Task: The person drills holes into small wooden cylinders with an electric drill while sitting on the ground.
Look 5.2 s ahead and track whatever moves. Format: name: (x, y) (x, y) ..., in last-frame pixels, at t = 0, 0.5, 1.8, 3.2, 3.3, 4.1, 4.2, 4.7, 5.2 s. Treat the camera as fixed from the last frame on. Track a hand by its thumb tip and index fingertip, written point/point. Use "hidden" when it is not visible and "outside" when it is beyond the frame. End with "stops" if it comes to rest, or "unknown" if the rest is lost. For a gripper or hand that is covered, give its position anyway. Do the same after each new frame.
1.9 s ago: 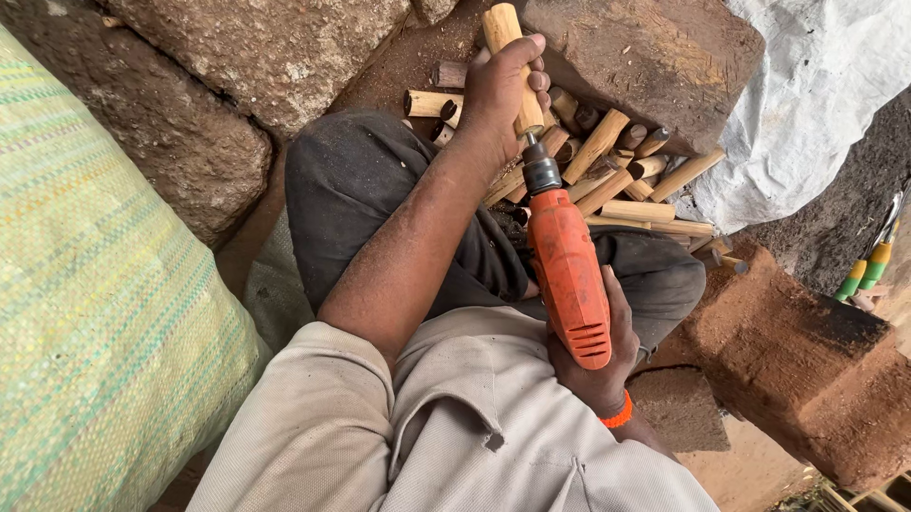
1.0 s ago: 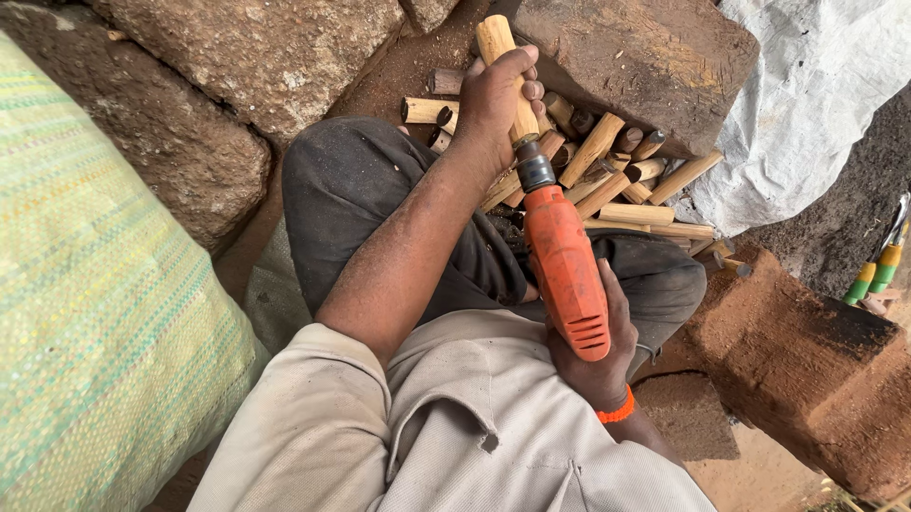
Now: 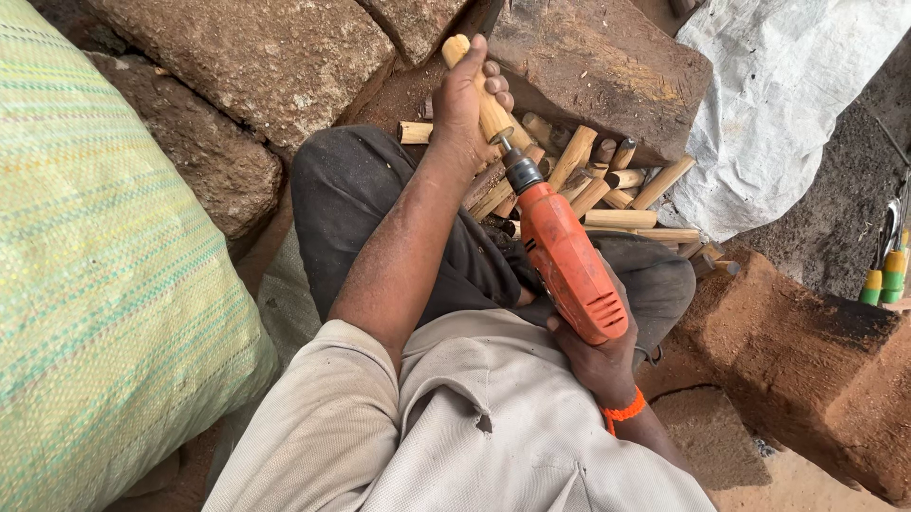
orange electric drill: (565, 253) (560, 232) (586, 265) (638, 242) (636, 243) (664, 229) (663, 226) stops
light wooden cylinder: (477, 88) (477, 84) (437, 79) (443, 96) (432, 94) (470, 63) (472, 64) (477, 65) (477, 76)
left hand: (478, 46)/(481, 60) (486, 48)/(478, 57) (431, 35)/(440, 55) (429, 124)/(441, 103) (416, 124)/(434, 106) (456, 87)/(463, 70) (457, 89)/(464, 72) (471, 97)/(465, 68) (475, 109)/(476, 73)
right hand: (551, 320)/(579, 272) (546, 293)/(568, 254) (578, 327)/(584, 284) (627, 269)/(621, 242) (626, 271)/(619, 243) (656, 255)/(647, 227) (654, 253)/(646, 226) stops

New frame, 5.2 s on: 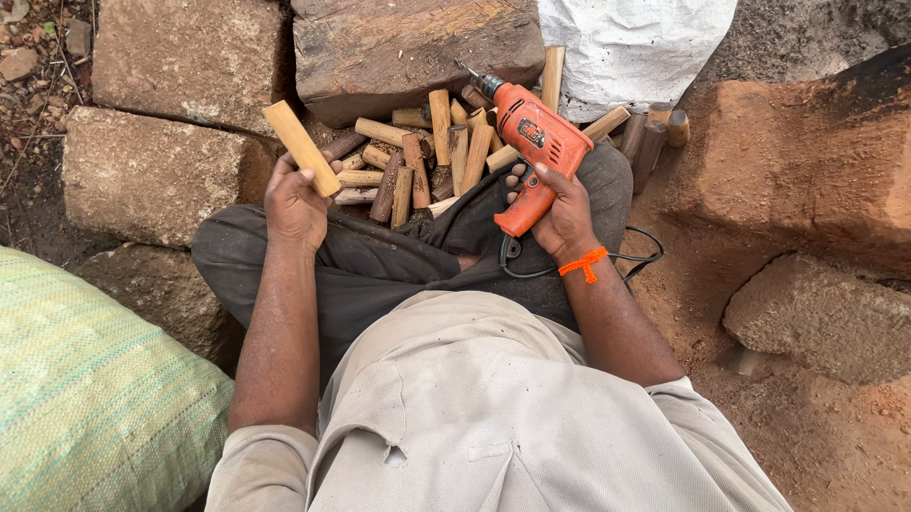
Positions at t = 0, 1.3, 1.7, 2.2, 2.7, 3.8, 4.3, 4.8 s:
orange electric drill: (538, 139) (554, 152) (562, 155) (529, 152) (458, 205) (435, 209) (436, 205) (435, 218)
light wooden cylinder: (302, 148) (364, 174) (347, 177) (299, 149) (316, 146) (317, 144) (317, 140) (316, 137)
left hand: (312, 169)/(307, 146) (386, 189)/(375, 172) (364, 184)/(358, 164) (262, 137)/(296, 135) (280, 146)/(303, 128) (281, 144)/(304, 130) (297, 119)/(311, 128) (310, 115)/(317, 126)
right hand: (541, 166)/(532, 151) (557, 174)/(548, 162) (564, 182)/(557, 163) (550, 241)/(530, 195) (482, 273)/(471, 230) (466, 266)/(451, 191) (457, 263)/(451, 188) (464, 272)/(443, 194)

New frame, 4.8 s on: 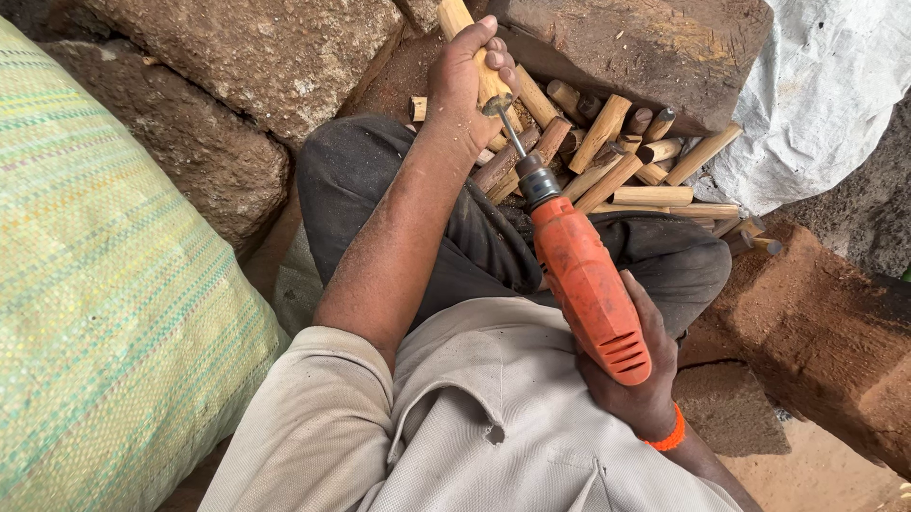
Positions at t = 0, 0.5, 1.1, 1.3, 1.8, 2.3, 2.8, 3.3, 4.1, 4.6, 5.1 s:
orange electric drill: (585, 279) (575, 281) (572, 279) (571, 276) (585, 263) (564, 267) (589, 259) (576, 256) stops
left hand: (489, 23)/(483, 42) (496, 34)/(492, 48) (500, 38)/(498, 54) (499, 33)/(495, 52) (476, 26)/(480, 37) (497, 42)/(490, 41) (482, 27)/(486, 36) (484, 27)/(479, 33) (482, 30)/(482, 38) (479, 23)/(477, 34) (491, 34)/(485, 37)
right hand: (578, 344)/(628, 279) (573, 339)/(624, 279) (571, 332)/(620, 279) (571, 331)/(619, 275) (579, 330)/(626, 269) (563, 320)/(609, 269) (585, 327)/(625, 262) (568, 315)/(616, 253) (569, 311)/(610, 248) (564, 318)/(610, 259) (564, 307)/(609, 249)

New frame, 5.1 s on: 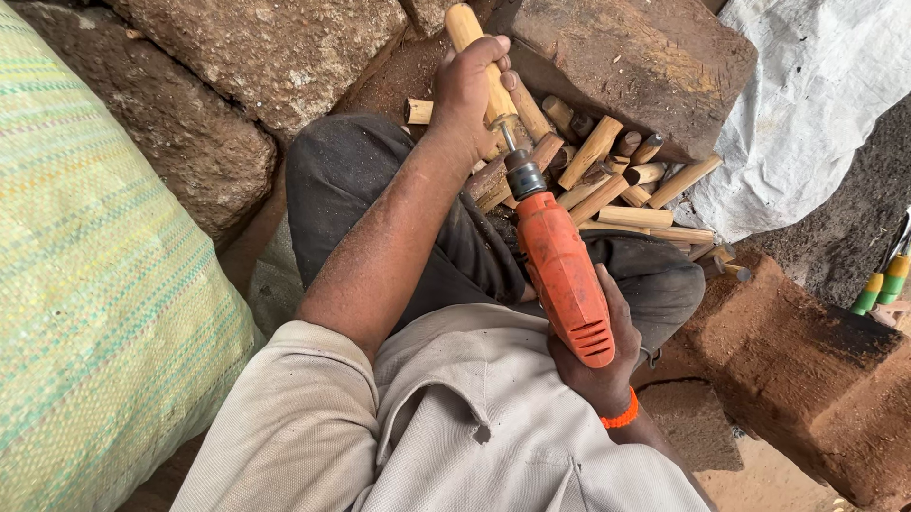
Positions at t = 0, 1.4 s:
right hand: (551, 322)/(601, 269) (558, 339)/(606, 284)

